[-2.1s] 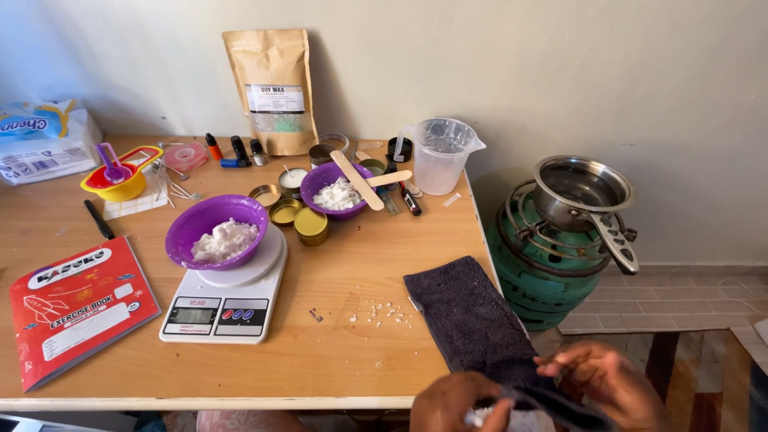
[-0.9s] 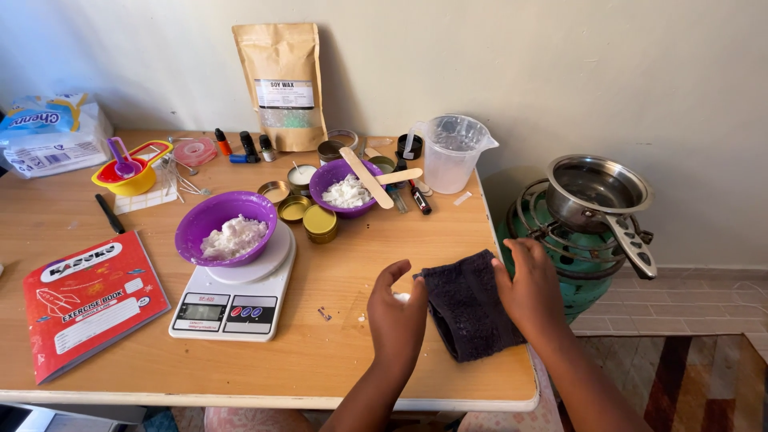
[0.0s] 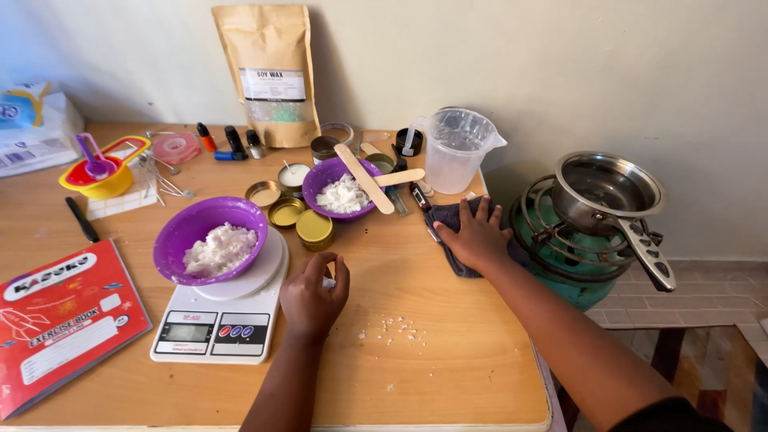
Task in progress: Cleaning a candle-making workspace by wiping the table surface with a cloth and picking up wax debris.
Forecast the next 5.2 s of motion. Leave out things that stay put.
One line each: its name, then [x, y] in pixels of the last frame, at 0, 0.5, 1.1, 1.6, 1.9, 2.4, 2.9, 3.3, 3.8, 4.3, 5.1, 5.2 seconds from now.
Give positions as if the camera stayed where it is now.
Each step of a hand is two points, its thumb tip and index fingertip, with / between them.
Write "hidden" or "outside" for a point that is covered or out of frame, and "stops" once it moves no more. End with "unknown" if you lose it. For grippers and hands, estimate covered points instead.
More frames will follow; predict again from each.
dark grey cloth: [468, 235] [479, 280] [479, 288] [465, 223] [468, 236] [494, 324] [568, 267] [473, 267] [406, 243] [420, 267] [474, 224] [481, 247]
clump of white wax scraps: [328, 283] [302, 286] [309, 281] [304, 277] [308, 281] [308, 279] [307, 284] [314, 277] [315, 273] [313, 275] stops
left hand: [335, 260]/[334, 261] [313, 260]/[313, 261] [319, 258]/[320, 259] [315, 253]/[316, 253] [317, 257]/[318, 260] [319, 258]/[318, 259] [314, 259]/[315, 261] [322, 255]/[321, 258] stops
right hand: [435, 222]/[465, 204] [445, 286]/[464, 246] [453, 289]/[472, 251] [437, 219]/[464, 193] [444, 244]/[460, 209] [468, 338]/[471, 294] [525, 285]/[520, 280] [461, 291]/[476, 249] [383, 261]/[381, 239] [418, 295]/[402, 271] [470, 240]/[476, 220] [477, 264]/[485, 240]

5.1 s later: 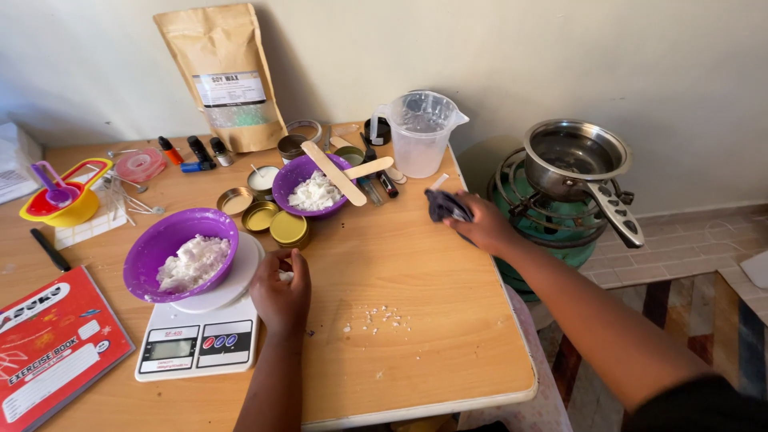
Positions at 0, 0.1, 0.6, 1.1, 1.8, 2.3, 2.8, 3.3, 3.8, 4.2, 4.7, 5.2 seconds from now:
dark grey cloth: [449, 208] [458, 229] [475, 332] [451, 211] [432, 246] [443, 243] [430, 241] [423, 194] [439, 235] [448, 256] [429, 196] [433, 217]
right hand: [446, 223]/[451, 203] [455, 247]/[461, 222] [463, 347]/[476, 338] [450, 230]/[458, 223] [436, 200]/[427, 185] [437, 252]/[402, 211] [415, 274]/[410, 233] [405, 218]/[416, 187] [427, 263]/[427, 229] [440, 281]/[437, 248] [419, 216]/[429, 191] [430, 248]/[433, 212]

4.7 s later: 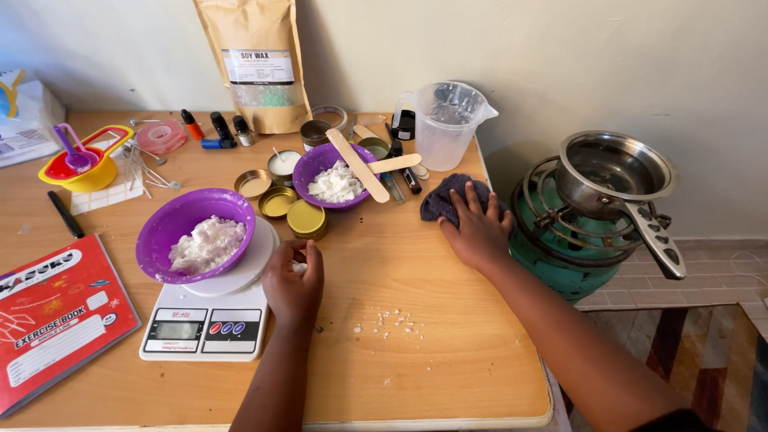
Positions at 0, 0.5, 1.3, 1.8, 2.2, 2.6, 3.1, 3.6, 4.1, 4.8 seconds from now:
dark grey cloth: [454, 199] [456, 221] [451, 207] [485, 287] [480, 295] [397, 253] [378, 239] [314, 283] [293, 307] [297, 303]
clump of white wax scraps: [299, 268] [297, 267] [307, 270] [295, 281] [290, 299] [255, 331] [237, 339] [219, 346] [202, 354] [203, 355]
left hand: [306, 242]/[308, 243] [308, 244]/[307, 246] [317, 247]/[316, 249] [308, 262]/[312, 265] [301, 301]/[296, 275] [267, 311]/[256, 308] [272, 324]/[243, 313] [248, 327]/[227, 324] [211, 330]/[216, 336] [211, 334]/[215, 334]
right hand: [441, 219]/[453, 194] [450, 254]/[456, 216] [439, 235]/[447, 202] [478, 318]/[471, 282] [512, 287]/[491, 284] [391, 274]/[396, 240] [379, 260]/[363, 230] [343, 279]/[300, 266] [310, 326]/[271, 315] [312, 323]/[273, 321]

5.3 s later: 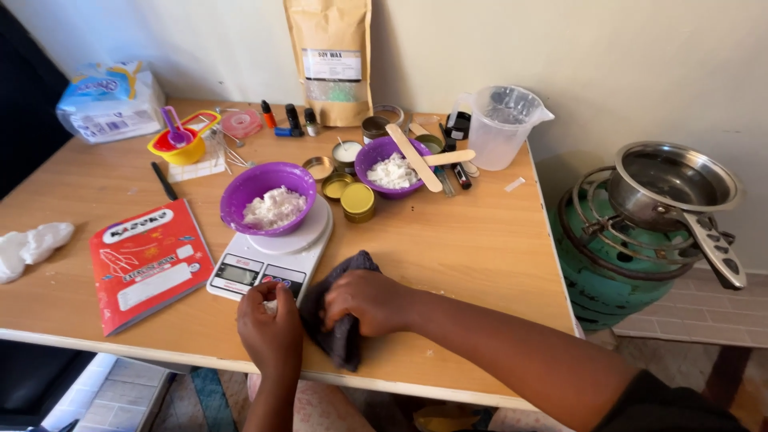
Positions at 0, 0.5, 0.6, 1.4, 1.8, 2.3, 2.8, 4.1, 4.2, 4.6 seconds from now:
dark grey cloth: [338, 310] [349, 272] [357, 268] [369, 342] [406, 293] [394, 346] [403, 252] [398, 305] [410, 289] [485, 226]
right hand: [358, 318]/[326, 329] [382, 258]/[339, 261] [379, 273]/[338, 271] [378, 360]/[379, 370] [423, 298]/[404, 318] [404, 361]/[391, 376] [429, 248]/[386, 245] [413, 286]/[380, 310] [414, 264]/[392, 277] [484, 220]/[462, 212]

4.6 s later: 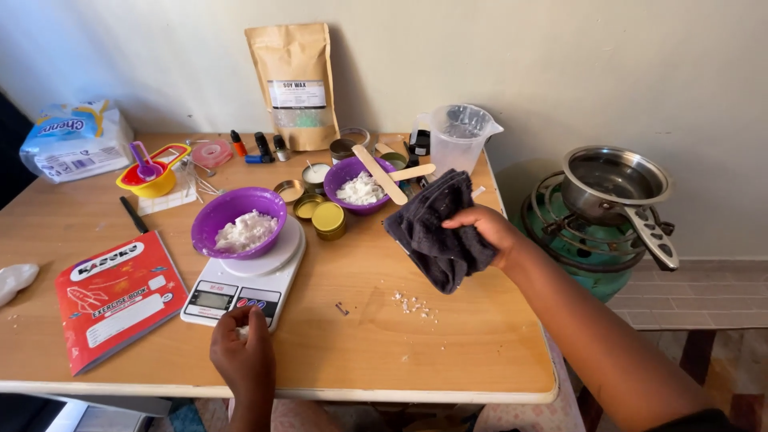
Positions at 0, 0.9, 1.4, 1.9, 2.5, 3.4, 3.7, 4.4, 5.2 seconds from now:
dark grey cloth: [439, 230] [496, 284] stops
wide wooden craft stick: [379, 174] [375, 176] [384, 159] [415, 214] [387, 219] [388, 231] [398, 226] [403, 243] [404, 231]
right hand: [447, 227]/[428, 222] [400, 194]/[414, 190] [407, 179]/[408, 182] [397, 256]/[397, 250] [383, 260]/[382, 260] [383, 275]/[383, 272] [382, 272]/[383, 272] [392, 272]/[402, 281] [395, 269]/[403, 273]

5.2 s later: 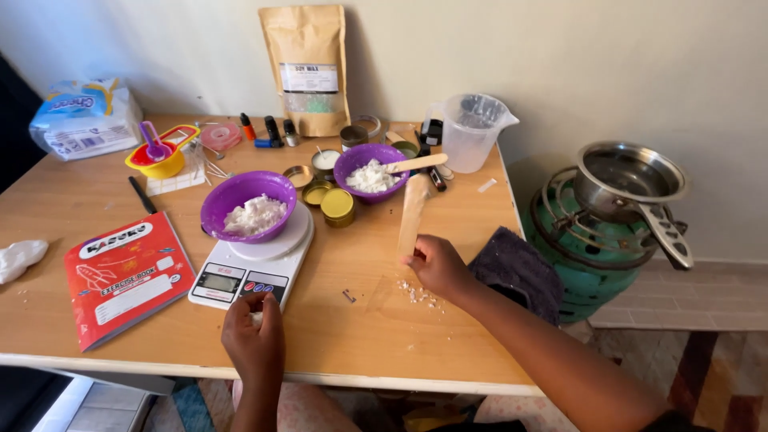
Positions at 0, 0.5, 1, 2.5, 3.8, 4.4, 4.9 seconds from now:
dark grey cloth: [516, 274] [516, 274] [516, 274] [501, 232] [461, 226] [354, 254] [352, 254]
wide wooden craft stick: [412, 221] [414, 212] [411, 206] [383, 174] stops
clump of white wax scraps: [256, 318] hidden hidden [293, 330] [294, 332] [280, 331] hidden
left hand: [262, 303]/[265, 299] [373, 315]/[381, 278] [366, 310]/[370, 298] [303, 309]/[306, 311] [305, 313]/[306, 316] [293, 306]/[301, 321] [285, 305]/[300, 322]
right hand: [401, 259]/[409, 263] [392, 256]/[389, 253] [399, 249]/[394, 245] [493, 255]/[511, 223] [467, 245]/[465, 213] [368, 262]/[335, 246] [377, 247]/[337, 242]

